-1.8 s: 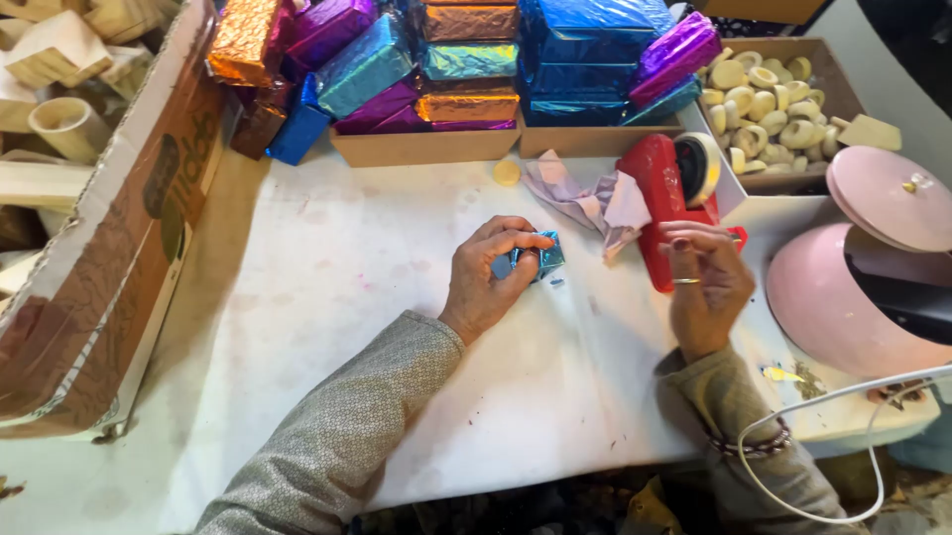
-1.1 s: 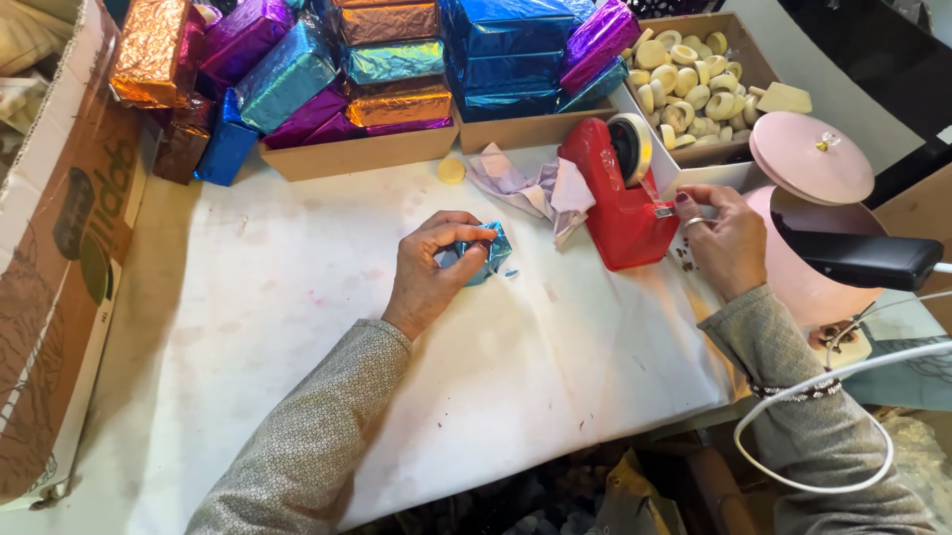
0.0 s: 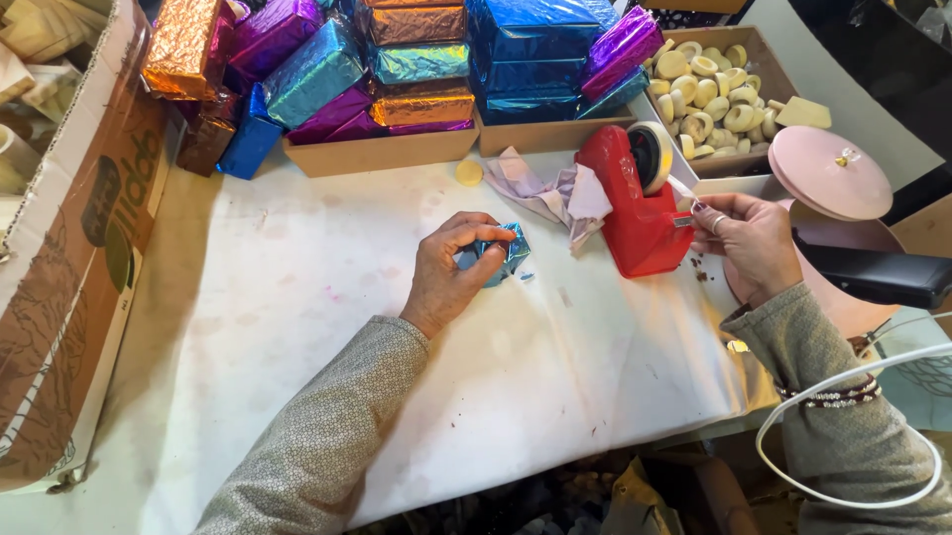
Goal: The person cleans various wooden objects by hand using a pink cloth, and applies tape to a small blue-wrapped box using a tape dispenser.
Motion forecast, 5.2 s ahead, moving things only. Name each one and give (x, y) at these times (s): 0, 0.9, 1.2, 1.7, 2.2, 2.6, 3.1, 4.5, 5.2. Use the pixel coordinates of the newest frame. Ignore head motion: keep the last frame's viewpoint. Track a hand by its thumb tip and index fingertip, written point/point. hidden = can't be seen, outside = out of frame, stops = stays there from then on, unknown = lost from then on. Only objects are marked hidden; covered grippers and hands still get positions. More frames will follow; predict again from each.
strip of clear tape: (681, 190) (686, 234) (682, 240) (596, 254) (533, 252) (529, 250) (525, 249) hidden hidden
left hand: (496, 253)/(509, 240) (499, 255)/(506, 238) (500, 252)/(505, 239) (515, 266)/(515, 255) (521, 270)/(515, 255) (518, 269)/(511, 245) (511, 261)/(507, 241) stops
right hand: (702, 206)/(693, 206) (689, 238)/(698, 237) (687, 242)/(689, 242) (608, 254)/(601, 255) (543, 250)/(538, 251) (539, 250)/(539, 247) (535, 245)/(542, 251) (534, 246)/(533, 246) (539, 238)/(534, 218)

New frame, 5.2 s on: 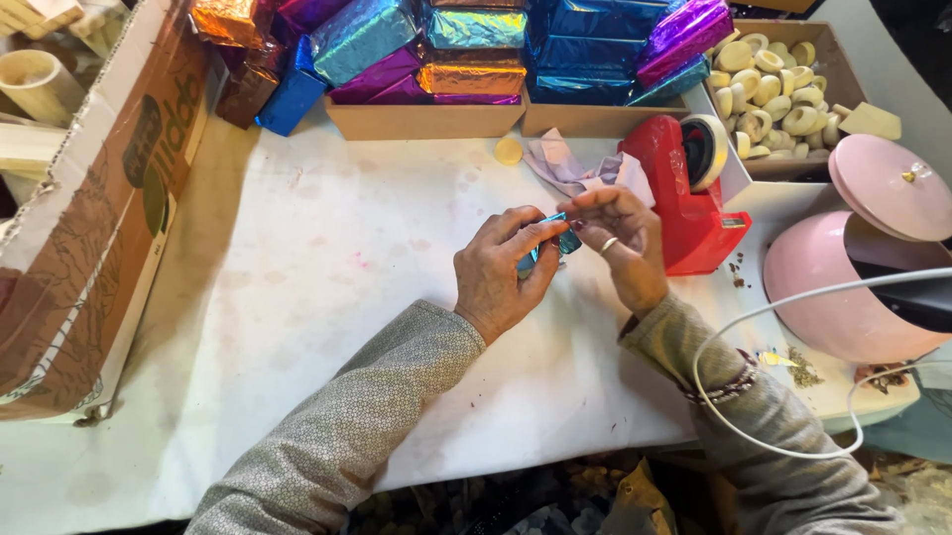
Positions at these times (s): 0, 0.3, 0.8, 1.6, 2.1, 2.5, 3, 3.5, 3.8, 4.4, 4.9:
left hand: (553, 249)/(558, 226) (551, 242)/(536, 194) (558, 259)/(544, 223) (545, 245)/(532, 213) (539, 238)/(534, 226) (540, 234)/(539, 218) stops
right hand: (584, 226)/(581, 205) (576, 227)/(578, 207) (575, 232)/(567, 221) (562, 248)/(571, 228) (554, 240)/(555, 220) (556, 237)/(558, 221) (556, 238)/(556, 220) (555, 242)/(562, 221) (584, 229)/(584, 212) (647, 211)/(650, 202) (755, 210)/(760, 203)

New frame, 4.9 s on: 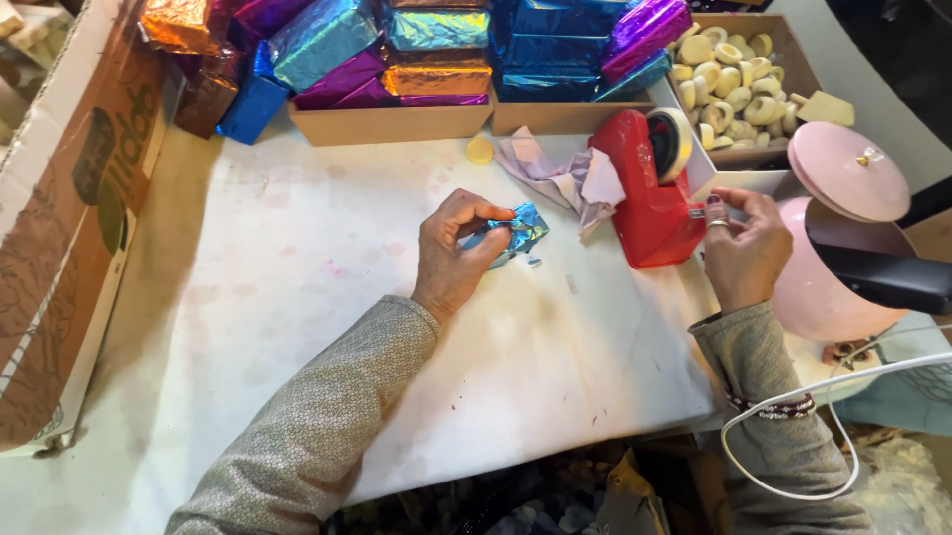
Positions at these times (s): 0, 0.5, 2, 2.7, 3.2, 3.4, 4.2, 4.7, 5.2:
strip of clear tape: hidden hidden hidden hidden (697, 176) (699, 177) (635, 187) (587, 194) (513, 225)
right hand: (715, 198)/(719, 191) (700, 193)/(693, 198) (660, 216)/(663, 196) (656, 216)/(663, 202) (712, 171)/(714, 171) (714, 175)/(716, 177) (654, 181)/(661, 183) (597, 191)/(599, 190) (525, 240)/(522, 233)

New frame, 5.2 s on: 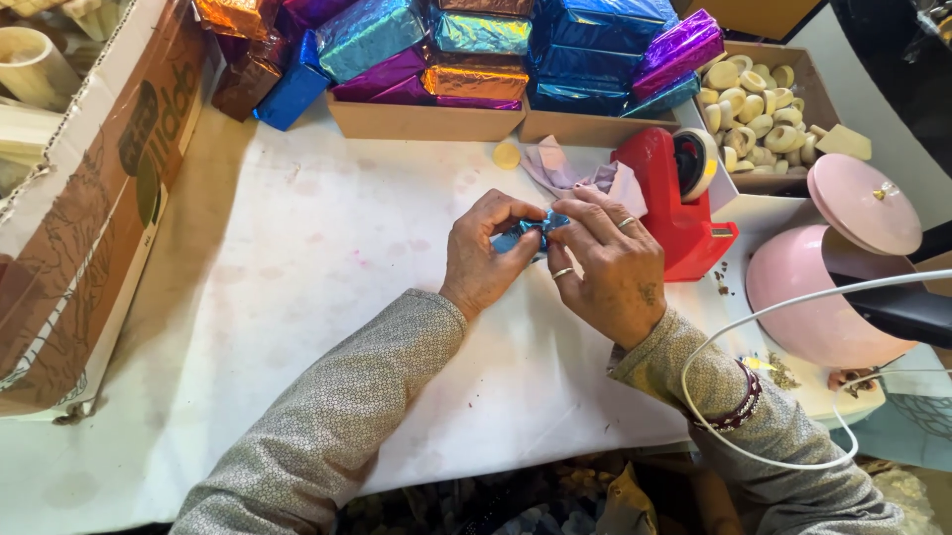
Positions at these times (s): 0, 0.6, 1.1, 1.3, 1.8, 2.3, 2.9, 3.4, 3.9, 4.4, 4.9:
small blue foil-wrapped box: (531, 233) (535, 236) (527, 234) (528, 231) (528, 235) (531, 231) (529, 232) (536, 229) (542, 220) (541, 213) (562, 227)
left hand: (535, 234)/(539, 218) (535, 236)/(540, 222) (537, 237)/(537, 220) (535, 235)/(528, 198) (534, 237)/(553, 207) (528, 225)/(536, 206) (524, 225)/(534, 206) (548, 251)/(538, 204) (553, 244)/(537, 192) (554, 238)/(526, 191) (550, 248)/(539, 203)
right hand: (559, 242)/(557, 234) (572, 232)/(578, 224) (553, 244)/(554, 234) (553, 245)/(554, 235) (555, 246)/(555, 236) (550, 260)/(553, 251) (562, 258)/(548, 228) (580, 193)/(571, 176) (600, 208)/(581, 185) (543, 255)/(574, 180) (582, 238)/(566, 177)

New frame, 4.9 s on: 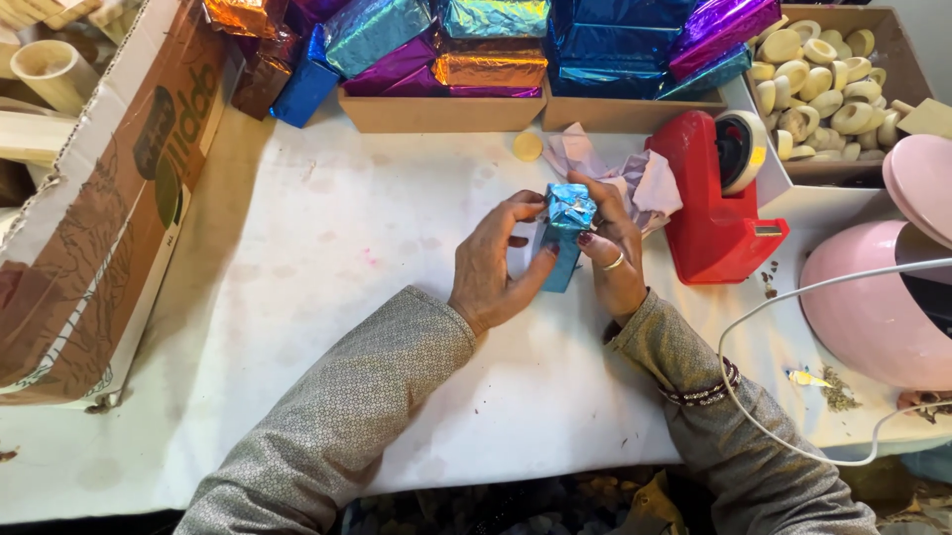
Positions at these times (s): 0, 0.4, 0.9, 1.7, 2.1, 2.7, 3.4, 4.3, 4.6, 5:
small blue foil-wrapped box: (565, 230) (553, 224) (548, 223) (542, 221) (541, 228) (536, 240) (552, 261) (545, 239) (530, 228) (532, 230)
strip of clear tape: hidden hidden hidden hidden hidden hidden (565, 233) (576, 244) (583, 251) (608, 209)
left hand: (552, 253)/(539, 205) (545, 254)/(532, 200) (546, 244)/(534, 215) (554, 248)/(515, 182) (546, 249)/(529, 204) (535, 260)/(541, 215) (558, 285)/(547, 224) (542, 250)/(548, 224) (523, 232)/(527, 207) (525, 237)/(524, 207)
right hand: (586, 243)/(573, 176) (580, 245)/(588, 201) (566, 245)/(580, 207) (560, 236)/(574, 184) (571, 234)/(582, 194) (565, 246)/(568, 211) (575, 238)/(570, 235) (604, 241)/(604, 235) (602, 249)/(608, 246) (626, 207)/(628, 207)

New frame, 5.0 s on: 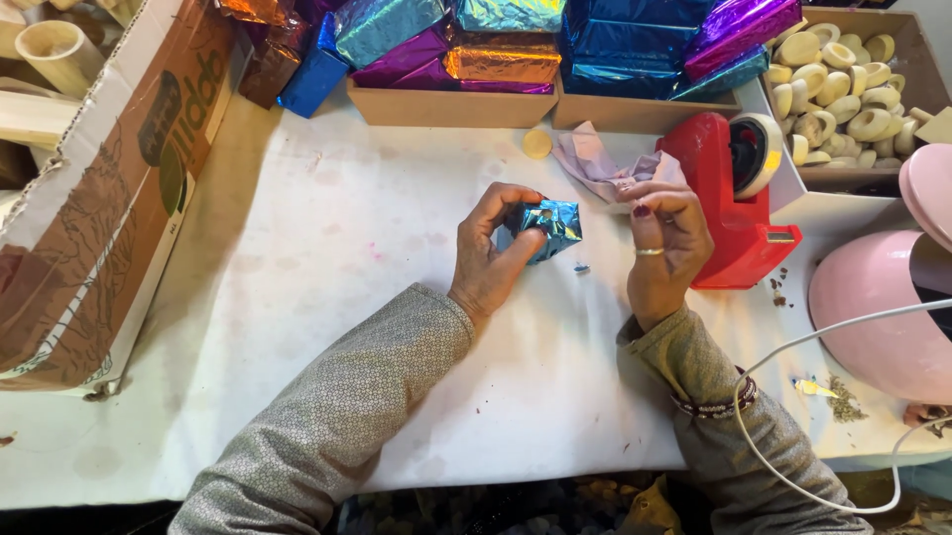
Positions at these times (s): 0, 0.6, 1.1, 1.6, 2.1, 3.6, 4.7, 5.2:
strip of clear tape: (622, 210) (590, 234) (585, 228) hidden hidden hidden hidden hidden
left hand: (536, 236)/(537, 205) (535, 227)/(535, 199) (536, 226)/(536, 199) (537, 228)/(537, 200) (556, 250)/(558, 222) (554, 243)/(540, 197) (548, 231)/(546, 215) (552, 232)/(549, 211)
right hand: (641, 208)/(643, 207) (611, 211)/(603, 212) (586, 228)/(601, 223) (623, 188)/(633, 172) (575, 237)/(577, 224) (568, 243)/(565, 224) (556, 248)/(571, 225) (557, 239)/(561, 208)

